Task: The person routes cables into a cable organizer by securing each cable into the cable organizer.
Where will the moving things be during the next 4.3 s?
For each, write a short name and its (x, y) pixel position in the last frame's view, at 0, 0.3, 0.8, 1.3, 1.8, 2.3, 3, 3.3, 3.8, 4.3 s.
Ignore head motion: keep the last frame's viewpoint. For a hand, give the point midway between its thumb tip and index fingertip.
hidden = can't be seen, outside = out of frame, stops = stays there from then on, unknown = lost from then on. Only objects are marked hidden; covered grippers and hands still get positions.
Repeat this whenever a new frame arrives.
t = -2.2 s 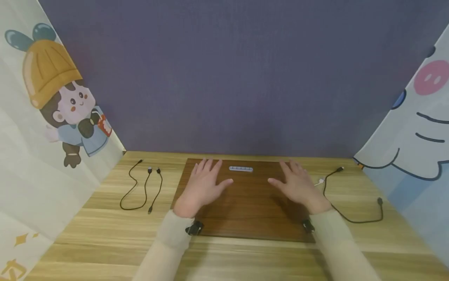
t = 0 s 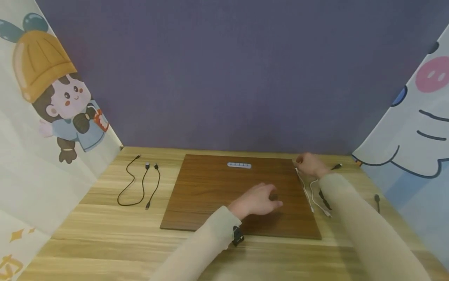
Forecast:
short white USB cable: (304, 189) (304, 189) (307, 190) (306, 192) (306, 194) (300, 191) (294, 192) (286, 192) (274, 190) (262, 188)
left hand: (282, 197) (287, 197) (290, 198) (294, 194) (294, 184) (299, 188) (297, 186) (292, 189) (275, 192) (262, 192)

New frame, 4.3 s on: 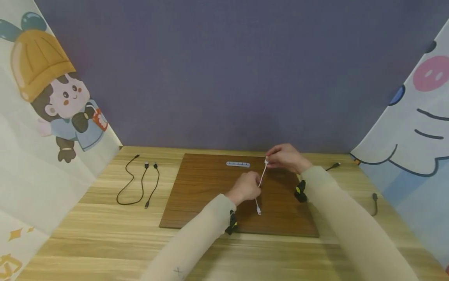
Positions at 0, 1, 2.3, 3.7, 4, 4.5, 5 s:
short white USB cable: (259, 186) (245, 181) (239, 174) stops
left hand: (260, 191) (242, 194) (238, 190) (239, 192) stops
right hand: (269, 158) (251, 152) (241, 154) (241, 156) (241, 156) (241, 155) (249, 157)

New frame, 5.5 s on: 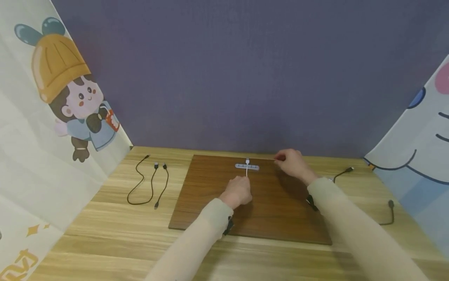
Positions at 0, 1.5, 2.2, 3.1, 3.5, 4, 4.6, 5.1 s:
short white USB cable: (323, 199) (323, 199) (324, 205) (324, 205) (321, 202) (318, 200) (311, 196) (299, 200)
right hand: (277, 161) (327, 168) (336, 181) (330, 176) (324, 173) (315, 170) (301, 170) (289, 170)

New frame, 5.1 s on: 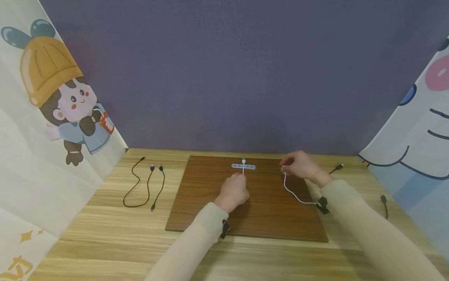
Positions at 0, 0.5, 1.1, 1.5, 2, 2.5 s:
short white USB cable: (295, 196) (284, 196) (266, 199) (259, 195) (256, 191) (258, 179)
left hand: (246, 193) (266, 188) (266, 194) (263, 191) (259, 195) (259, 190)
right hand: (284, 168) (275, 167) (266, 169) (266, 164) (264, 160) (263, 148)

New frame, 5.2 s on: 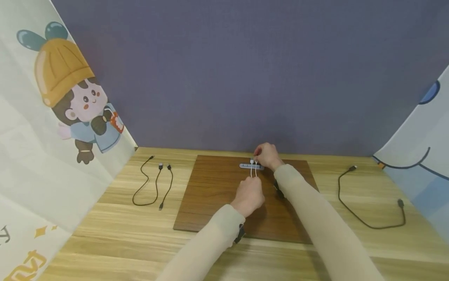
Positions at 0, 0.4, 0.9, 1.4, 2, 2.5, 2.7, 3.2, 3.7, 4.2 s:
left hand: (261, 196) (261, 196) (262, 199) (266, 198) (263, 202) stops
right hand: (257, 158) (257, 159) (258, 159) (264, 157) (279, 164) (296, 167) (303, 168) (316, 164) (330, 158) (341, 153)

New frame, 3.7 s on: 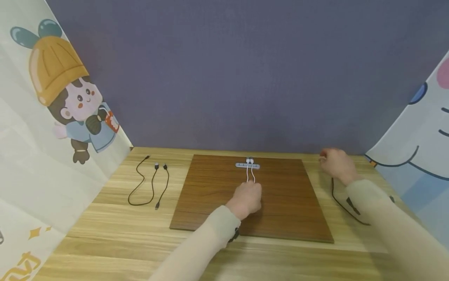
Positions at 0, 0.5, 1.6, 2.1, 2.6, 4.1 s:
long black USB cable: (354, 217) (354, 217) hidden hidden (350, 210) (321, 213)
left hand: (258, 203) (258, 203) (263, 194) stops
right hand: (324, 157) (335, 152) unknown

